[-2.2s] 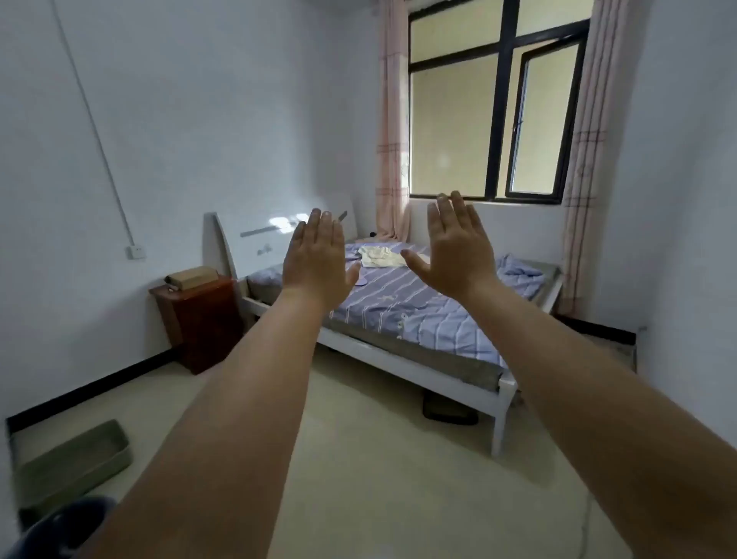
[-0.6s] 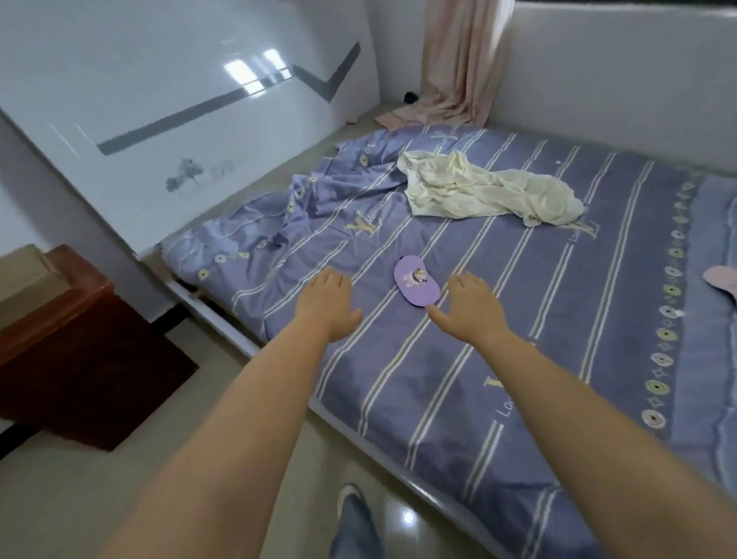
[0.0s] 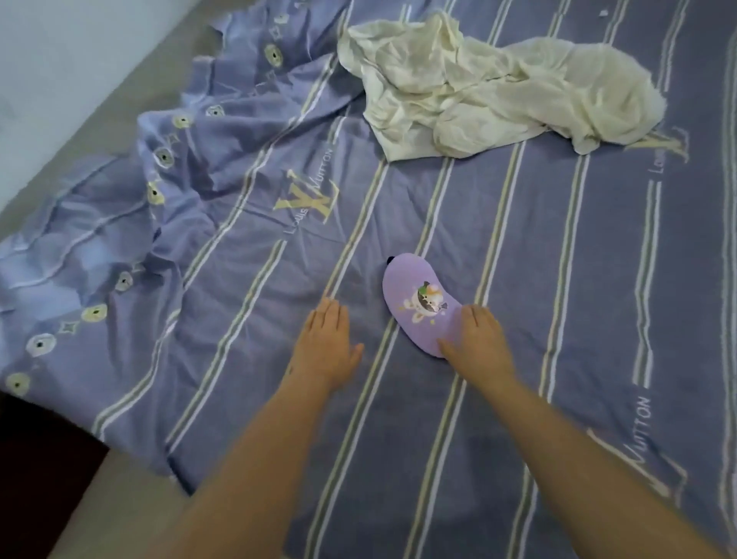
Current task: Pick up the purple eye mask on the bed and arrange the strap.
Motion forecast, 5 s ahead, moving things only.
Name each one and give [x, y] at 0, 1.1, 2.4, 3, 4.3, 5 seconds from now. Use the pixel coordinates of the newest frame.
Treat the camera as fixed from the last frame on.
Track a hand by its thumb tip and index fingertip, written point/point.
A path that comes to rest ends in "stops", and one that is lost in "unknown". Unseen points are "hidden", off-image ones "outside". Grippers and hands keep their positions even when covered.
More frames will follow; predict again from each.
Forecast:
purple eye mask: [421, 304] [501, 287] hidden hidden hidden hidden
left hand: [361, 336]/[341, 294] [441, 302]/[417, 218] unknown
right hand: [440, 340]/[463, 314] [581, 317]/[593, 326] unknown

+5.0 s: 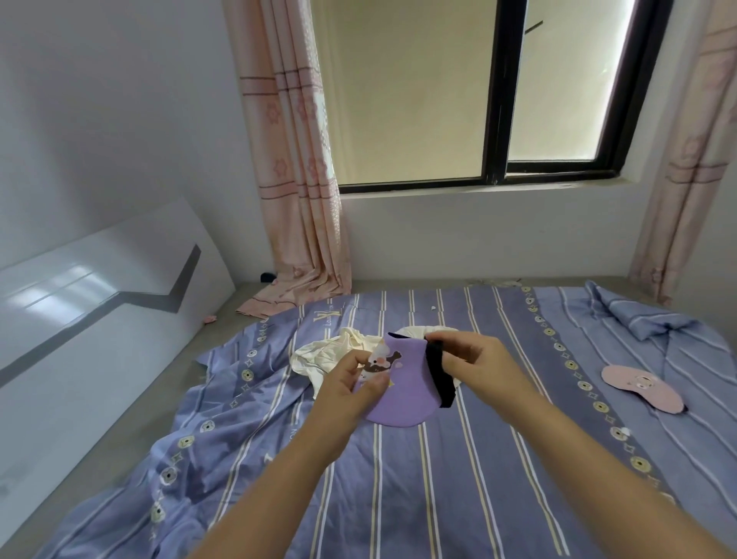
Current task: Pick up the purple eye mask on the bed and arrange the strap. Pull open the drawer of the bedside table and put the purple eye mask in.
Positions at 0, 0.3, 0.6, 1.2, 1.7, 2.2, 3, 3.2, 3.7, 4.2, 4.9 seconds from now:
purple eye mask: [404, 382] [418, 398] [414, 382] [412, 410] [369, 520] outside outside stops
left hand: [389, 375]/[390, 366] [401, 380]/[413, 369] [392, 376]/[395, 365] [388, 404]/[401, 405] [358, 523]/[355, 514] outside outside outside unknown
right hand: [436, 354]/[418, 336] [422, 355]/[407, 339] [426, 354]/[423, 343] [428, 381]/[412, 366] [390, 503]/[388, 512] outside outside outside outside outside outside

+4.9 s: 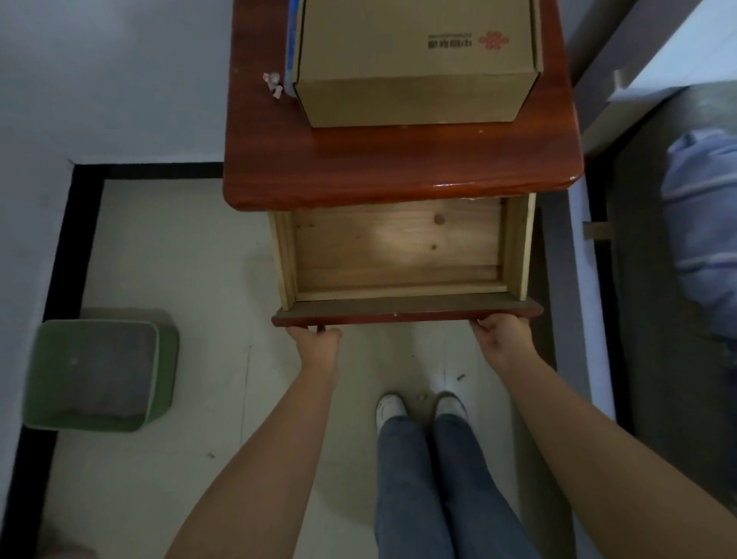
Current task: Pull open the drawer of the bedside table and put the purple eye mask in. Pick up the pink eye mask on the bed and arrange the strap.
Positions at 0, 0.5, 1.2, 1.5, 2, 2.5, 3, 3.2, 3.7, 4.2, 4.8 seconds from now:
purple eye mask: outside outside outside outside outside outside [341, 257] [330, 236] [340, 232] [340, 232] hidden
wooden bedside table drawer: [405, 263] [409, 250] [416, 249] stops
left hand: [338, 338]/[295, 313] [333, 300]/[297, 289] [466, 346]/[464, 313] outside outside [609, 422]/[607, 359] [285, 310]/[272, 278] [282, 340]/[281, 309] [338, 303]/[345, 259] unknown
right hand: [477, 330]/[492, 296] [498, 272]/[501, 269] [583, 364]/[600, 341] outside outside outside [362, 266]/[335, 240] [344, 245]/[322, 230] [423, 300]/[402, 250] unknown

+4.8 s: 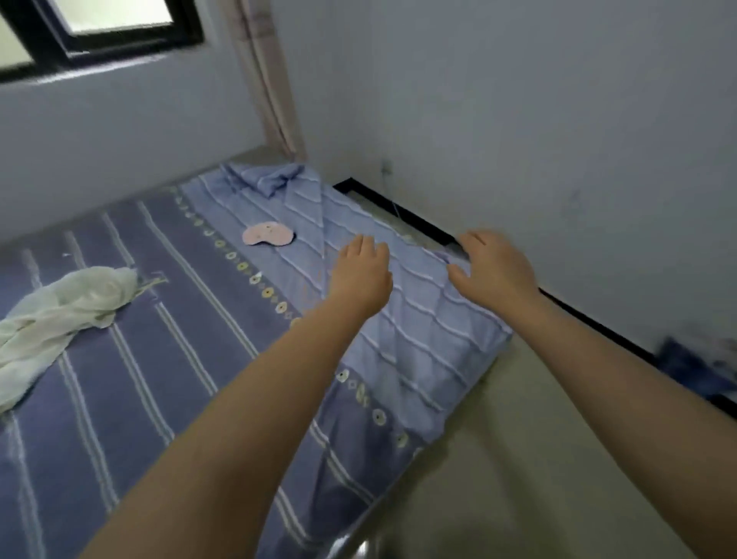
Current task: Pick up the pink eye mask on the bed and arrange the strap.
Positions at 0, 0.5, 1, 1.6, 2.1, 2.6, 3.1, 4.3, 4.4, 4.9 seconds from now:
pink eye mask: [268, 234] [268, 234] [268, 234] [268, 234] [268, 234] [271, 209] [210, 63] [210, 22] [220, 39] [223, 60]
left hand: [385, 269]/[375, 247] [525, 170]/[512, 162] [429, 135]/[416, 133] [332, 162]/[317, 166] [287, 223]/[278, 232] [281, 211]/[267, 226] [220, 76]/[220, 67] [212, 19]/[210, 2] [219, 34]/[211, 22] [229, 56]/[212, 56]
right hand: [455, 263]/[463, 247] [596, 149]/[597, 132] [476, 106]/[472, 105] [343, 122]/[333, 123] [279, 203]/[269, 206] [260, 202]/[258, 207] [232, 88]/[209, 79] [197, 35]/[205, 25] [197, 36]/[204, 27] [193, 44]/[194, 40]

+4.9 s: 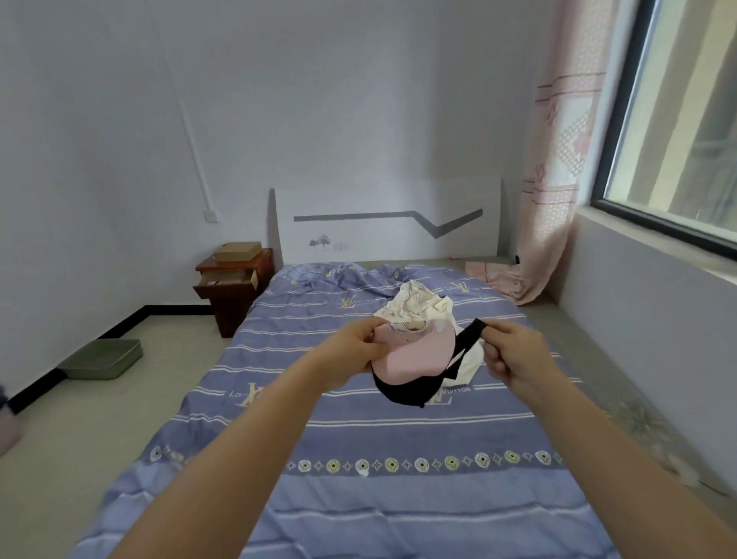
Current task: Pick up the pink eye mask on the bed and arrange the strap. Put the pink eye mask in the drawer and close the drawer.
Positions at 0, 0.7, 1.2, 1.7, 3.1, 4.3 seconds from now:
pink eye mask: [413, 358] outside outside outside [174, 255] [231, 284]
left hand: [383, 352]/[401, 336] outside outside outside [164, 258]/[164, 256] [195, 290]/[201, 286]
right hand: [478, 330]/[466, 325] [54, 510]/[26, 519] outside outside [177, 250]/[179, 251] [232, 282]/[237, 285]

